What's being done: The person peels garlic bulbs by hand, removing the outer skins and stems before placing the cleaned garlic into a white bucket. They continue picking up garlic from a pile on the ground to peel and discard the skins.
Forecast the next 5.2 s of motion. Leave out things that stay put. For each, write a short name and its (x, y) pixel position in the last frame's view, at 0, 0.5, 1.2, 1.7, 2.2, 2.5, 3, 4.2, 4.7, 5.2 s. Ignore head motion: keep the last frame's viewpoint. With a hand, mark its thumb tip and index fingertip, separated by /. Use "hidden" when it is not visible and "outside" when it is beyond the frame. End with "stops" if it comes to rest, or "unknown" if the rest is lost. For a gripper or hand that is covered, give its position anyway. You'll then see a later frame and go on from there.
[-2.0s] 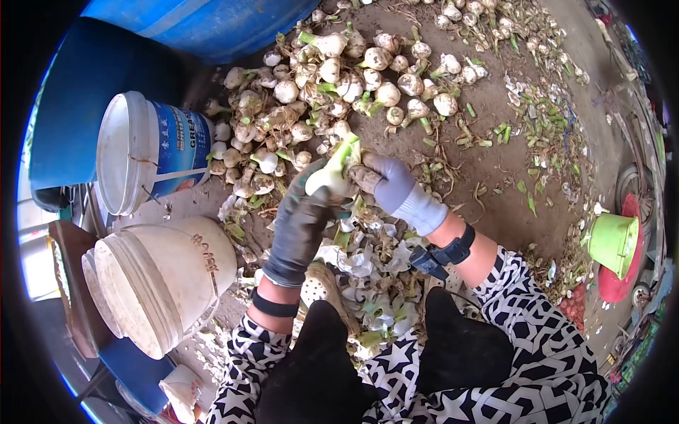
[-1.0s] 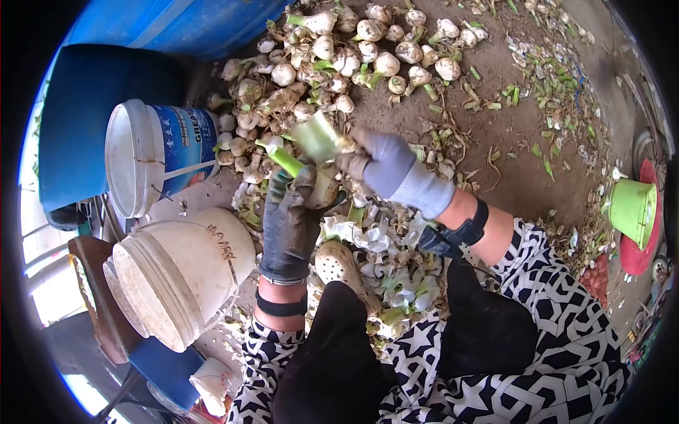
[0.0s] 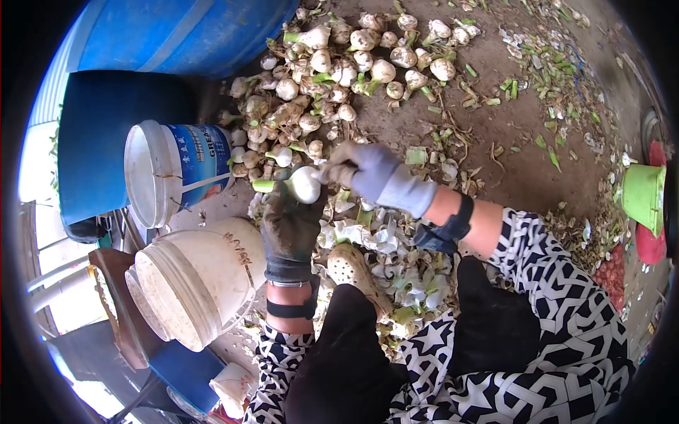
heap of unpeeled garlic bulbs: (313, 90) (313, 90) (313, 90) (313, 90) (313, 90) (313, 90) (306, 78) (323, 164) (346, 175) (352, 177)
left hand: (274, 186)/(286, 172) (133, 314)/(120, 297) unknown
right hand: (330, 172)/(332, 168) (374, 209)/(369, 176) unknown

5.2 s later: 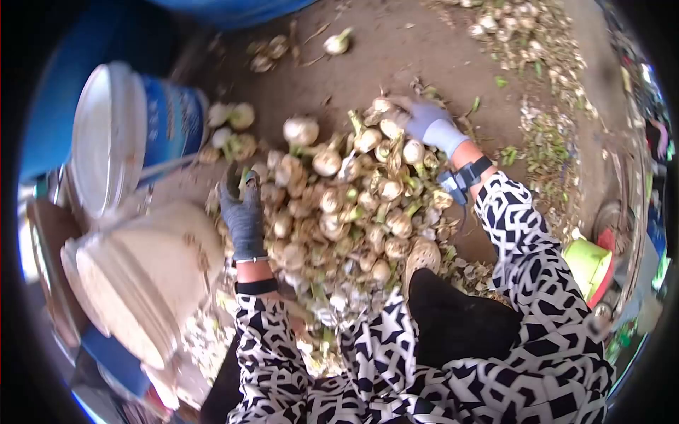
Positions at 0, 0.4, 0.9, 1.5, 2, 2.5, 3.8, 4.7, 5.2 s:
heap of unpeeled garlic bulbs: (339, 196) (308, 220) (318, 194) stops
garlic bulb with short stem: hidden hidden hidden hidden (372, 288) (377, 310) (313, 296) hidden hidden
garlic bulb with pale stem: hidden hidden hidden hidden (397, 230) (397, 230) (397, 230) (397, 230) (384, 243)
left hand: (253, 178)/(237, 165) (258, 280)/(242, 272) (354, 344)/(344, 336) (369, 317)/(338, 300) (395, 296)/(356, 271) (383, 298)/(373, 283) (319, 294)/(314, 267) (334, 314)/(317, 284) (163, 371)/(130, 389)
right hand: (389, 116)/(396, 97) (333, 229)/(319, 209) (374, 282)/(369, 275) (362, 282)/(362, 272) (376, 284)/(387, 270) (398, 308)/(394, 310) (408, 353)/(394, 324) (403, 267)/(394, 254) (397, 231)/(391, 217)

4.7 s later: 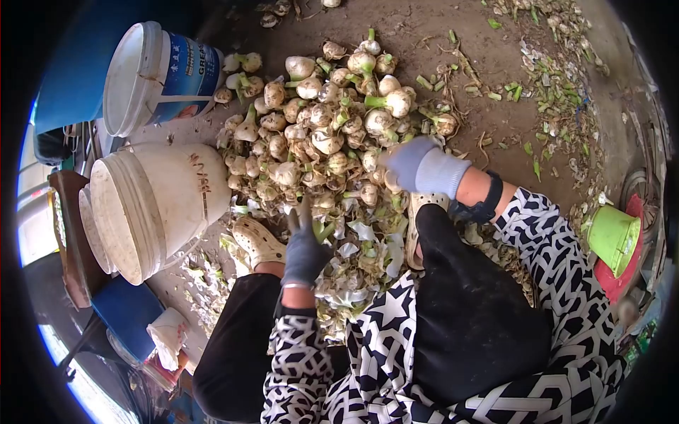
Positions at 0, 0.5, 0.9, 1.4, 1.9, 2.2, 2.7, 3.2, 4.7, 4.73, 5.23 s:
garlic bulb with pale stem: (379, 122) (365, 136) (364, 157) (356, 201) (349, 180) (282, 169) (315, 186) (301, 178) hidden hidden hidden
left hand: (325, 241)/(306, 199) (122, 238)/(85, 246) (381, 175)/(335, 135) (351, 156)/(356, 162) (312, 165)/(327, 151) (260, 163)/(276, 137) (291, 169)/(311, 156) (287, 170)/(303, 152) (392, 202)/(332, 163) stops
right hand: (395, 177)/(386, 166) (382, 130)/(376, 118) (375, 145)/(368, 140) (383, 209)/(372, 215) (378, 175)/(375, 182) (459, 223)/(425, 231) (324, 178)/(328, 160) (352, 219)/(348, 207) (392, 191)/(377, 173) (390, 192)/(376, 174) (365, 187)/(378, 170)

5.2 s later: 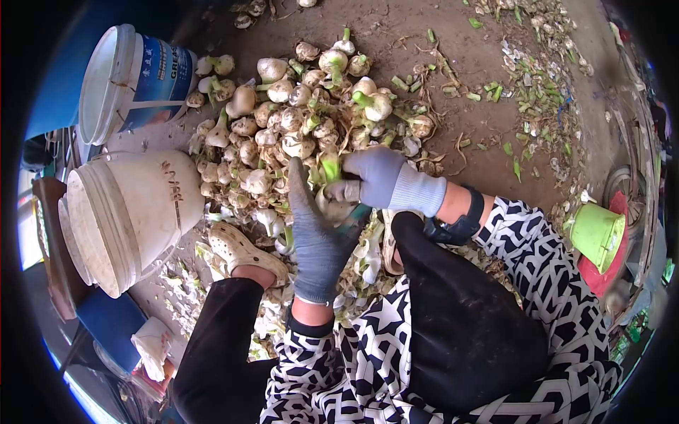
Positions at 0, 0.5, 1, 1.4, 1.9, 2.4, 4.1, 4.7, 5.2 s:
garlic bulb with thick green stem: (337, 201) (323, 227) (329, 225) (331, 228) (276, 174) (325, 174) hidden hidden hidden
round garlic bulb with green stem: (378, 106) (378, 106) (378, 106) (378, 106) (378, 106) (378, 106) (345, 197) (335, 218) (273, 198)
left hand: (366, 209)/(299, 167) (327, 217)/(326, 193) (334, 221)/(323, 208) (283, 190)/(325, 194) (243, 181)/(265, 163) (295, 176)/(309, 162) (341, 186)/(340, 177) (320, 190)/(337, 187) (241, 173)/(259, 147)
right hand: (335, 196)/(349, 176) (351, 215)/(344, 217) (350, 207)/(350, 215) (442, 188)/(438, 193) (495, 190)/(487, 180) (340, 188)/(359, 171) (379, 170)/(368, 174) (404, 180)/(390, 184) (467, 217)/(475, 208)

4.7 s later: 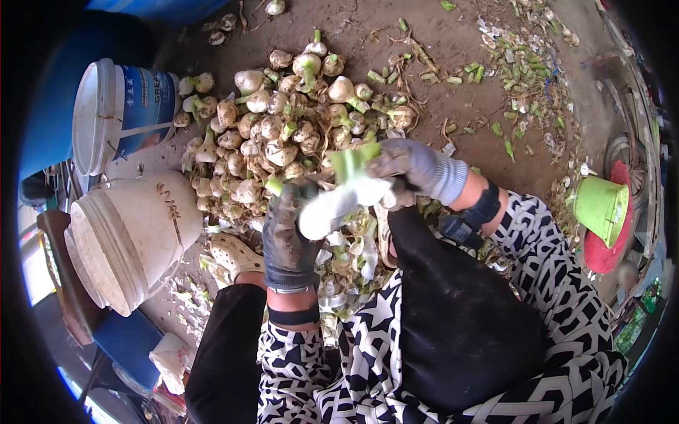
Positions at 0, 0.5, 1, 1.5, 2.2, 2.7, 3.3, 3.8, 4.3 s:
round garlic bulb with green stem: (317, 219) (250, 209) (301, 231) (271, 236) (288, 236) (210, 227) hidden hidden hidden
dirt-speckled garlic bulb: (360, 153) (360, 153) (360, 153) (360, 153) (360, 153) (360, 153) (351, 163) (337, 174) (321, 185)
left hand: (292, 196)/(310, 191) (218, 188)/(229, 163) (263, 207)/(308, 173) (217, 215)/(255, 149) (251, 227)/(277, 152) (174, 222)/(180, 178) (343, 180)/(317, 164) (331, 177)/(314, 149) (258, 162)/(287, 158)
right hand: (375, 176)/(363, 181) (454, 205)/(463, 194) (311, 206)/(326, 220) (336, 214)/(337, 220) (319, 214)/(340, 225) (445, 172)/(442, 164) (371, 178)/(363, 146) (352, 156)/(346, 152) (351, 177)/(344, 184)

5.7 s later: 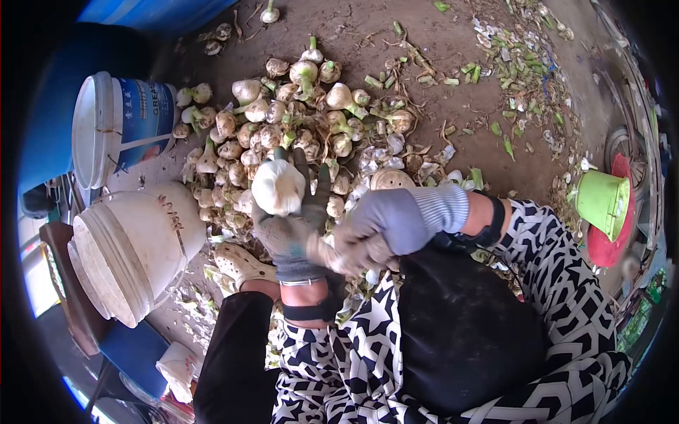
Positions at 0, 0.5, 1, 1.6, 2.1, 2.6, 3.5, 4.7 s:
dirt-speckled garlic bulb: (278, 188) (311, 175) (93, 301) hidden hidden hidden hidden hidden
large tan garlic bulb: (339, 96) (339, 96) (339, 96) (314, 152) (309, 168) (316, 206) (240, 196) hidden
left hand: (254, 190)/(271, 161) (280, 185)/(287, 169) (111, 332)/(102, 268) (329, 170)/(286, 132) (339, 182)/(276, 149) (256, 159)/(291, 163) (210, 202)/(221, 177) (313, 179)/(331, 159)
right hand: (359, 266)/(357, 268) (362, 205)/(375, 180) (396, 166)/(395, 154) (342, 145)/(293, 134) (324, 140)/(319, 139) (345, 203)/(328, 204) (466, 209)/(458, 205) (361, 158)/(354, 161)

